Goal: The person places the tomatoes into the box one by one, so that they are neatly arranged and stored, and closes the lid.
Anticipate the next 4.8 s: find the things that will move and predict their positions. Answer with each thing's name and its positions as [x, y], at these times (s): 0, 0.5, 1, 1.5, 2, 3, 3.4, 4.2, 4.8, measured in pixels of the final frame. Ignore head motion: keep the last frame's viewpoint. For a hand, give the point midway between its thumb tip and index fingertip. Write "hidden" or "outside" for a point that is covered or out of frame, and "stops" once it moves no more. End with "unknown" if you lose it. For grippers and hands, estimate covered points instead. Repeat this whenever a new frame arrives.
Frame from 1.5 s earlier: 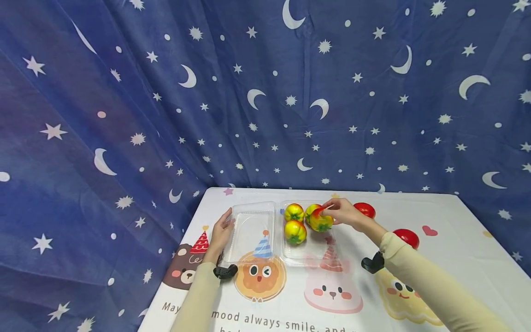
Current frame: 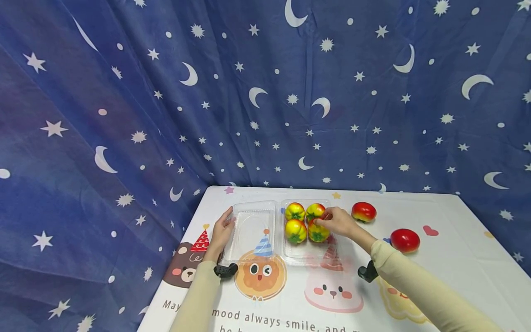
red-yellow tomato: [363, 212] [363, 212] [363, 212] [363, 212] [360, 212] [361, 208] [358, 211] [353, 214] [350, 212]
right hand: [318, 221] [318, 221] [327, 213] [354, 204] [359, 210] [363, 208] [361, 210] [356, 210] [352, 204]

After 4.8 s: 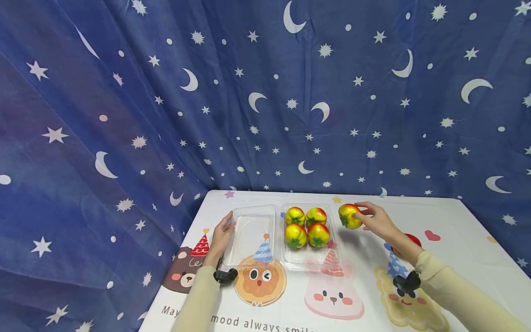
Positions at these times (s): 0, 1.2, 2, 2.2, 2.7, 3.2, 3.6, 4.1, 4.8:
red-yellow tomato: [350, 216] [329, 221] [317, 234] [312, 239] [303, 248] [300, 251] stops
right hand: [352, 208] [332, 214] [319, 225] [313, 231] [304, 241] [300, 245] [297, 247] [299, 249] [308, 240]

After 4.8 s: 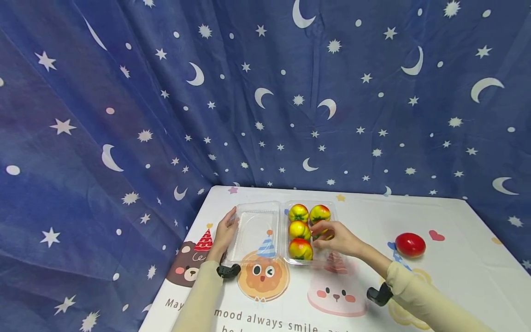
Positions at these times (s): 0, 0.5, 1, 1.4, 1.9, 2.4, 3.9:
red-yellow tomato: [410, 244] [410, 244] [410, 244] [411, 246] [411, 246] [407, 244] [390, 236]
right hand: [313, 238] [347, 230] [391, 232] [415, 234] [420, 239] [413, 238] [400, 234]

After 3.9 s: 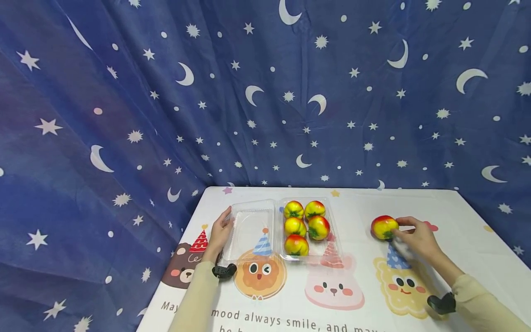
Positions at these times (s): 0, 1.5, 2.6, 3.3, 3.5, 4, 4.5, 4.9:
red-yellow tomato: [384, 228] [374, 223] [342, 224] [326, 232] [326, 232] [322, 240] stops
right hand: [394, 226] [379, 217] [348, 216] [331, 224] [330, 225] [326, 234] [324, 240] [324, 241]

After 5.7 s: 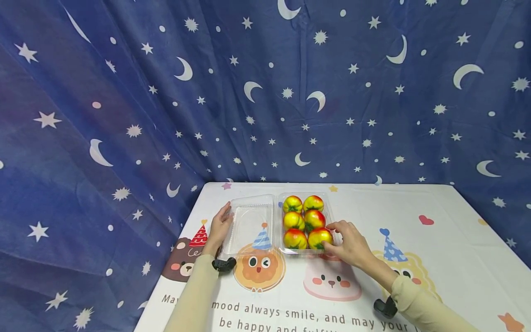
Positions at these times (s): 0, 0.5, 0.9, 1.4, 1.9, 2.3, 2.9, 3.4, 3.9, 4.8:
clear plastic box with hinged lid: [277, 224] [277, 225] [277, 224] [278, 223] [278, 221] [278, 221] [280, 218] [282, 218] stops
left hand: [231, 208] [231, 208] [230, 206] [227, 199] [226, 193] [226, 189] [229, 179] [231, 178] [235, 175] [242, 177]

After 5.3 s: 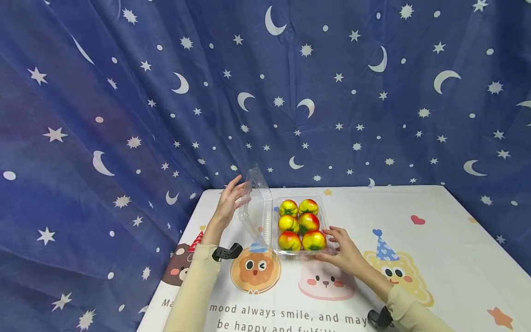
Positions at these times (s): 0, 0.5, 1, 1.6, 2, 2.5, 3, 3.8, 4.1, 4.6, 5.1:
clear plastic box with hinged lid: [279, 217] [279, 217] [279, 217] [279, 217] [280, 217] [283, 217] [284, 217] [287, 217] [289, 217] [292, 217] [295, 217]
left hand: [241, 182] [241, 182] [241, 182] [242, 183] [244, 182] [247, 183] [250, 185] [253, 187] [255, 187] [259, 188] [262, 189]
right hand: [317, 244] [317, 244] [317, 244] [318, 244] [321, 242] [325, 241] [326, 243] [331, 243] stops

